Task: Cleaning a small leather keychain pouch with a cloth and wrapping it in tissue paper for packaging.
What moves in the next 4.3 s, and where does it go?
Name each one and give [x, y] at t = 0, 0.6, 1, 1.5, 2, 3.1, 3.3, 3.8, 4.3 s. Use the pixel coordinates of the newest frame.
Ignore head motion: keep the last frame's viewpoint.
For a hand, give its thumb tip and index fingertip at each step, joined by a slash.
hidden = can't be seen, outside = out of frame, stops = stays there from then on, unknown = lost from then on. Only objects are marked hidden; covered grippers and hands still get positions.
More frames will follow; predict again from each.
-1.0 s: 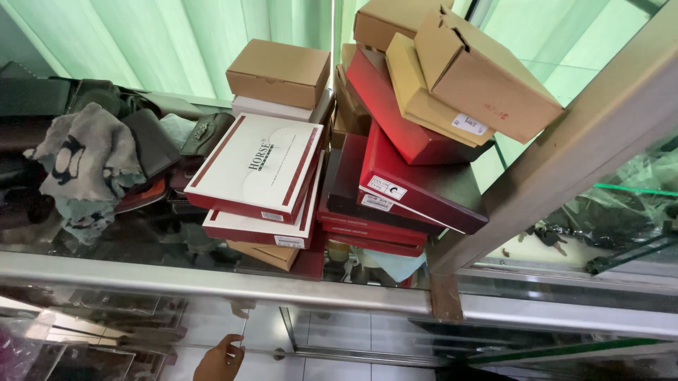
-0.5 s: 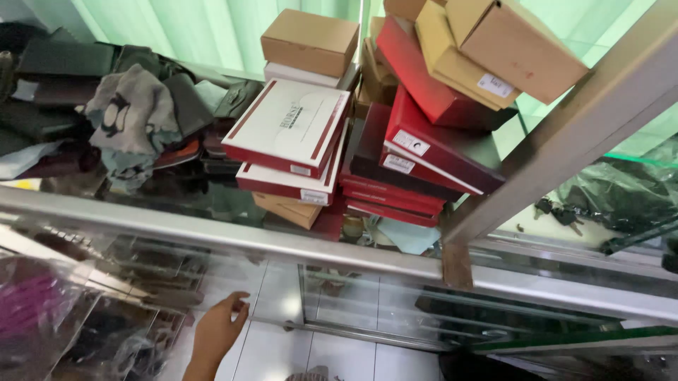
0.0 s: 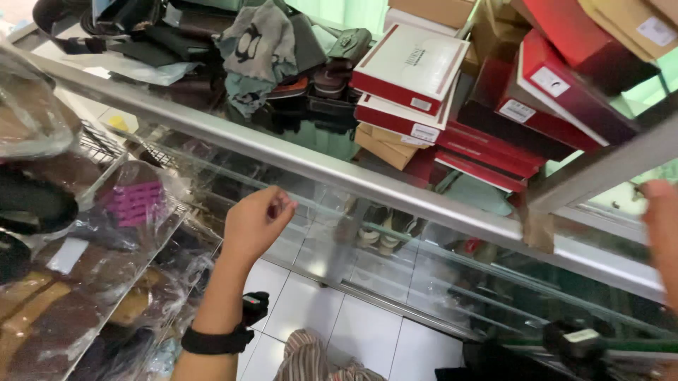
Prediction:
grey cloth with black print: [257, 53] [257, 53] [257, 53] [257, 53] [257, 53] [222, 125] [213, 123] [159, 121] [160, 126]
left hand: [293, 207]/[282, 206] [261, 203]/[250, 171] [260, 233]/[248, 185] [250, 231]/[242, 184] [245, 228]/[239, 181] [239, 220]/[235, 190] [223, 194]/[214, 173] [183, 152]/[176, 106] [201, 134]/[181, 117]
right hand: [608, 214]/[606, 235] [332, 176]/[347, 153] [318, 172]/[346, 133] [323, 188]/[351, 150] [313, 186]/[335, 152] [259, 130]/[275, 127] [255, 129]/[263, 117] [301, 147]/[307, 125] [365, 156]/[399, 121]

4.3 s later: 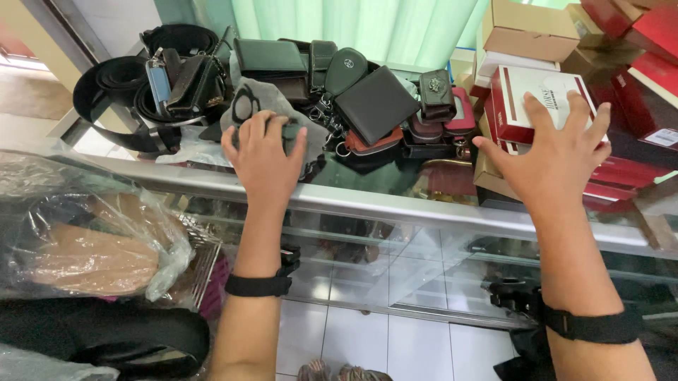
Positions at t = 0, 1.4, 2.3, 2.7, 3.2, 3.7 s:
white and red HORSE box: [546, 106] [405, 181] stops
left hand: [301, 130]/[278, 113] [380, 226]/[370, 182] [379, 229]/[365, 187] [377, 231]/[365, 188] stops
right hand: [483, 145]/[528, 104] [381, 225]/[387, 182] [377, 224]/[381, 184] stops

